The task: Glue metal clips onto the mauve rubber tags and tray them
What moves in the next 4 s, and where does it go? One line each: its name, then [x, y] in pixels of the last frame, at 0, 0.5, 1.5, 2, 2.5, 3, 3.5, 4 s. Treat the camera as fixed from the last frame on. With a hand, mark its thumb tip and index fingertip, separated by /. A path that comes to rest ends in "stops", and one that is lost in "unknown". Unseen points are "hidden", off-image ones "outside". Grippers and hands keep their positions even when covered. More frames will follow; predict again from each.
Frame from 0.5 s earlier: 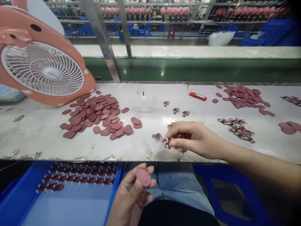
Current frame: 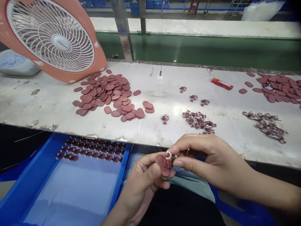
mauve oval rubber tag: [163, 165] [160, 166] [157, 167] [156, 184] [152, 172] [151, 168] [149, 170] [146, 167]
small brown and silver clip: [170, 158] [164, 163] [162, 168] [168, 203] [160, 184] [156, 173] [151, 169] [148, 169]
left hand: [161, 161]/[167, 160] [160, 162]/[165, 160] [155, 165]/[160, 160] [161, 194]/[160, 171] [156, 183]/[157, 165] [152, 167]/[156, 159] [144, 168]/[153, 162] [138, 165]/[154, 158]
right hand: [172, 161]/[168, 160] [169, 164]/[164, 165] [168, 169]/[164, 171] [175, 205]/[167, 200] [168, 186]/[160, 187] [162, 173]/[155, 173] [160, 174]/[151, 160] [152, 171]/[142, 169]

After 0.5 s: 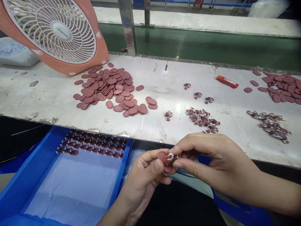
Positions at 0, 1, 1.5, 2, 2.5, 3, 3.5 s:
mauve oval rubber tag: [165, 161] [162, 163] [163, 180] [158, 168] [156, 163] [153, 166] [150, 163]
small brown and silver clip: [170, 159] [167, 163] [176, 199] [167, 179] [161, 168] [156, 165] [152, 165]
left hand: [165, 158]/[169, 156] [160, 161]/[165, 156] [169, 190]/[167, 167] [162, 178]/[162, 160] [157, 163]/[160, 155] [148, 164]/[158, 158] [143, 160]/[158, 154]
right hand: [174, 160]/[171, 160] [174, 165]/[170, 167] [185, 201]/[175, 195] [174, 182]/[167, 182] [168, 169]/[161, 169] [166, 170]/[157, 155] [157, 167]/[147, 164]

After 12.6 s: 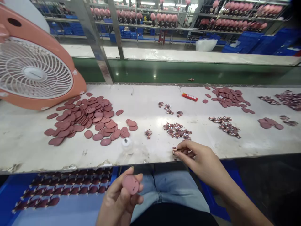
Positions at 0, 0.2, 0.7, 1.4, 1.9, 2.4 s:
mauve oval rubber tag: hidden [141, 188] [145, 196] [145, 197] [143, 197] [141, 196]
small brown and silver clip: [175, 151] [172, 166] [151, 189] [150, 198] [146, 202] [144, 203]
right hand: [176, 151]/[176, 151] [170, 167]/[167, 163] [153, 195]/[149, 193] [151, 202]/[152, 214] [148, 204]/[151, 215] [147, 203]/[138, 209]

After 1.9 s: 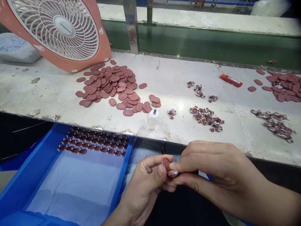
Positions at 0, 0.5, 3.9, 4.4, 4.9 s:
mauve oval rubber tag: [167, 168] [166, 167] [85, 157] [86, 152] [79, 151]
small brown and silver clip: [173, 173] [171, 174] [82, 159] [82, 152] [76, 151]
left hand: [167, 165]/[173, 161] [165, 164]/[170, 158] [86, 155]/[83, 155] [89, 148]/[85, 148] [83, 145]/[80, 146]
right hand: [176, 176]/[181, 187] [174, 175]/[167, 177] unknown

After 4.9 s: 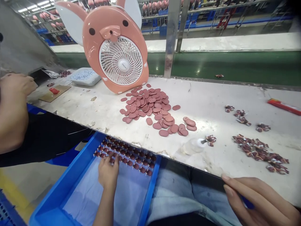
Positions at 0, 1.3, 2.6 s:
translucent glue bottle: [193, 147] [223, 177] [292, 208]
mauve oval rubber tag: [113, 159] [127, 167] [127, 167]
small brown and silver clip: [111, 159] [125, 166] [125, 166]
left hand: [116, 154]/[113, 154] [212, 203]/[200, 179] outside/[261, 209]
right hand: [228, 183]/[224, 178] [229, 177]/[210, 164] [278, 219]/[282, 187]

